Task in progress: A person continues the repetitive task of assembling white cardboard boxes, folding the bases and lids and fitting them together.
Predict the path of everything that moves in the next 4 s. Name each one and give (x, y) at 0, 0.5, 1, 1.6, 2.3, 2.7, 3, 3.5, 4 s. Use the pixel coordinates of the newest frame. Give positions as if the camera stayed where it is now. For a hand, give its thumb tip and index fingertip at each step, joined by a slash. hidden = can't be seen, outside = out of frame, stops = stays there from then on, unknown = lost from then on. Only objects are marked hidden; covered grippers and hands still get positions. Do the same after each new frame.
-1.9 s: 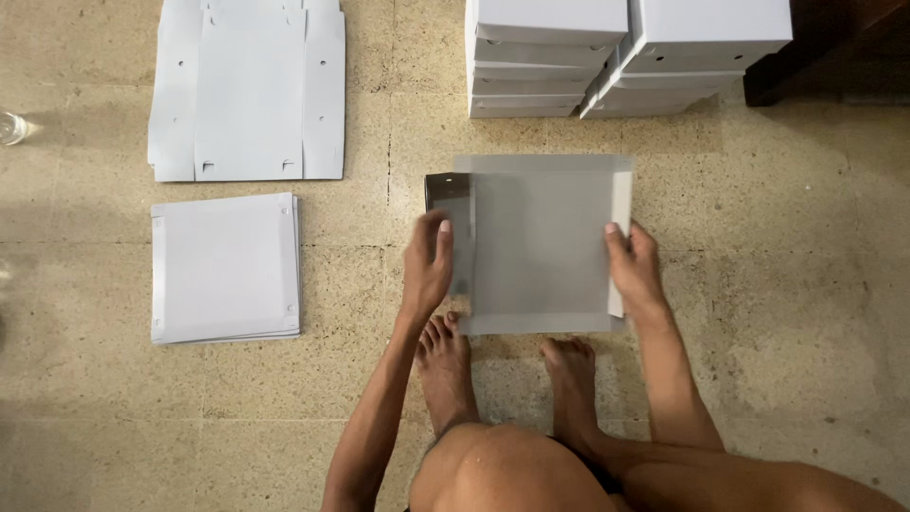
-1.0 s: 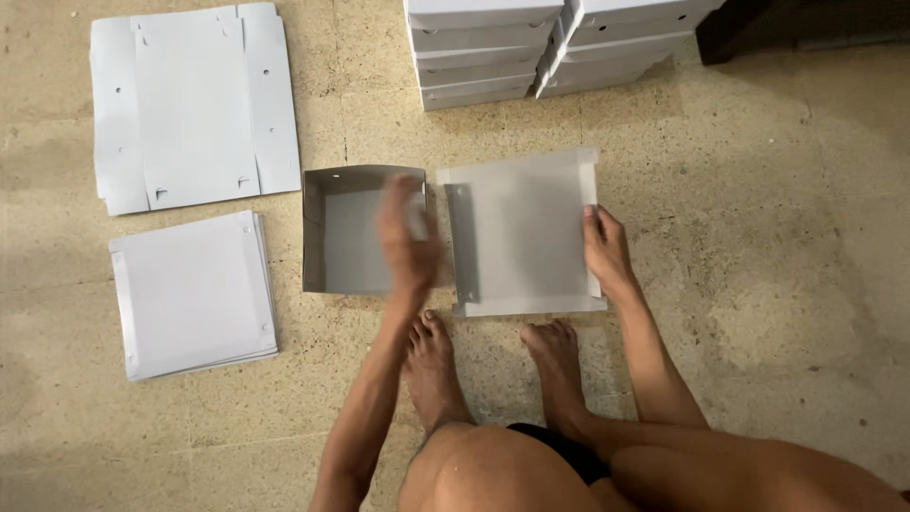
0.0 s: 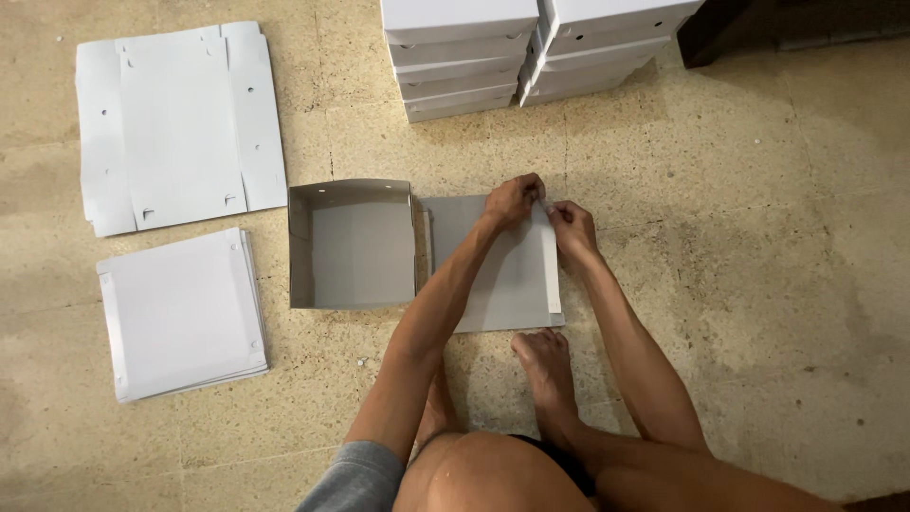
left hand: (537, 194)/(544, 192) (541, 199)/(544, 193) (532, 199)/(532, 197) (534, 213)/(533, 209) (538, 211)/(537, 207) (533, 210)/(534, 207) stops

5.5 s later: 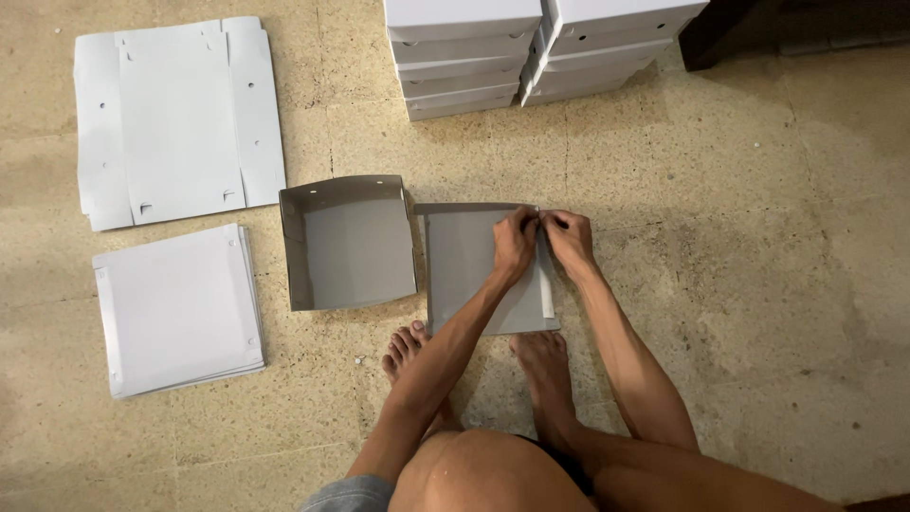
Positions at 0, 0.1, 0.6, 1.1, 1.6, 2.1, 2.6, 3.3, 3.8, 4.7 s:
shallow cardboard lid with grey interior: (489, 270) (489, 271) (490, 273) (496, 272) (495, 212) (491, 215) (521, 189) (515, 184) (513, 182) (497, 187)
left hand: (533, 221)/(540, 216) (532, 220)/(537, 215) (526, 225)/(530, 218) (520, 229)/(523, 217) (520, 232)/(517, 219) (562, 249)/(546, 225) (554, 269)/(549, 248) (553, 261)/(550, 258) (555, 256)/(547, 254) (528, 260)/(521, 259)
right hand: (545, 213)/(539, 212) (544, 212)/(535, 212) (534, 215)/(533, 213) (531, 213)/(537, 215) (563, 242)/(574, 240) (571, 207)/(583, 202) (572, 217)/(576, 211) (561, 231)/(566, 224) (558, 231)/(564, 226) (542, 241)/(544, 234)

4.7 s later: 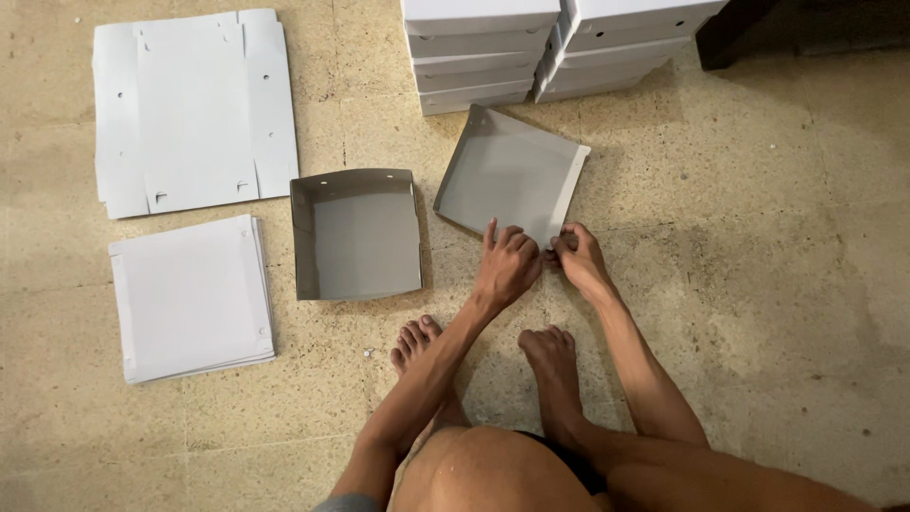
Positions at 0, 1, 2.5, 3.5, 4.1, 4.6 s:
shallow cardboard lid with grey interior: (509, 183) (501, 185) (480, 187) (474, 181) (471, 174) (470, 173)
left hand: (538, 257)/(532, 256) (522, 257)/(517, 263) (514, 253)/(516, 252) (509, 245)/(515, 242) (502, 231)/(503, 235) (508, 231)/(509, 234)
right hand: (552, 239)/(555, 232) (534, 258)/(536, 244) (521, 253)/(523, 241) (519, 241)/(524, 230) (516, 230)/(522, 221) (518, 229)/(524, 219)

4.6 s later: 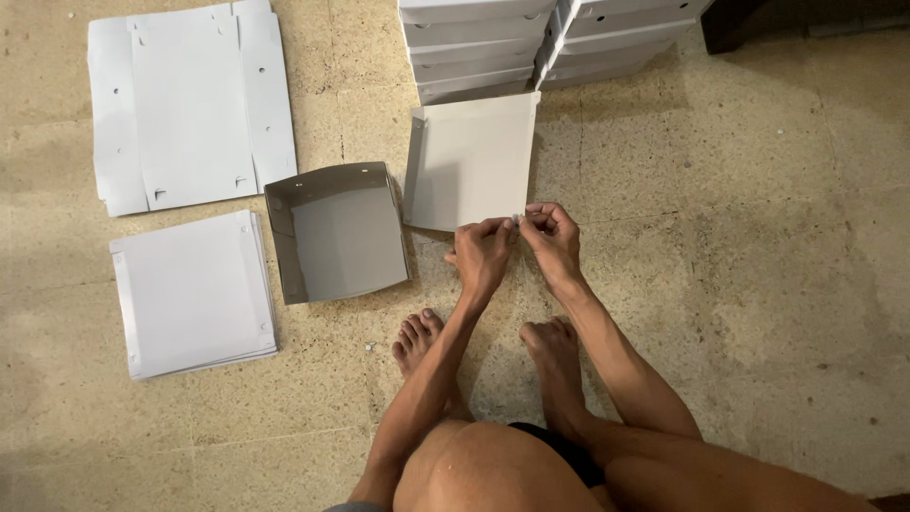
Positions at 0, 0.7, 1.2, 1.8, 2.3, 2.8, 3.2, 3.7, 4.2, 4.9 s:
shallow cardboard lid with grey interior: (471, 164) (467, 166) (464, 169) (462, 169) (464, 169) (461, 166) (462, 166) (464, 167) (457, 165) (457, 177)

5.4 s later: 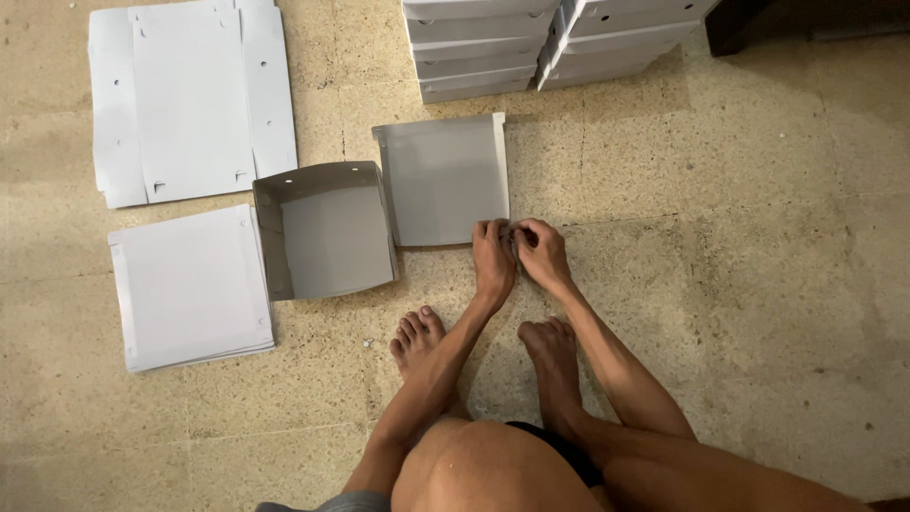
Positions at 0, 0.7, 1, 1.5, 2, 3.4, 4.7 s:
shallow cardboard lid with grey interior: (445, 182) (458, 190) (474, 198) (475, 199) (476, 195) (487, 194) (492, 211)
left hand: (504, 235)/(506, 222) (504, 259)/(503, 242) (470, 258)/(455, 232) (443, 270)/(420, 243) (435, 261)/(427, 247) (415, 238)/(418, 238) (429, 267)/(434, 265)
right hand: (514, 233)/(508, 229) (507, 243)/(519, 254) (526, 250)/(535, 256) (519, 262)/(534, 240) (527, 253)/(536, 234) (537, 256)/(539, 259) (544, 276)/(538, 270)

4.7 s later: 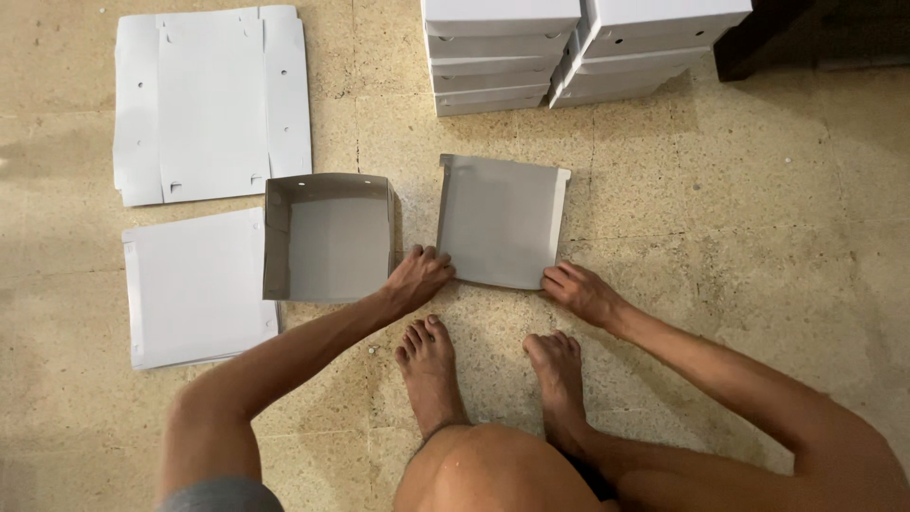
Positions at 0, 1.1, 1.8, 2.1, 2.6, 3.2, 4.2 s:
shallow cardboard lid with grey interior: (500, 223) (498, 219) (496, 218) (496, 239) (493, 248) (493, 253) (489, 255)
left hand: (436, 276)/(442, 274) (450, 278)/(447, 269) (559, 161)/(574, 153) (541, 166)/(546, 168) (545, 181)/(545, 178) (540, 193)/(538, 193) (536, 198)/(536, 193)
right hand: (550, 289)/(544, 283) (537, 289)/(540, 279) (552, 181)/(555, 181) (554, 183)/(551, 185) (549, 193)/(546, 195) (543, 195)/(541, 200) (538, 193)/(537, 195)

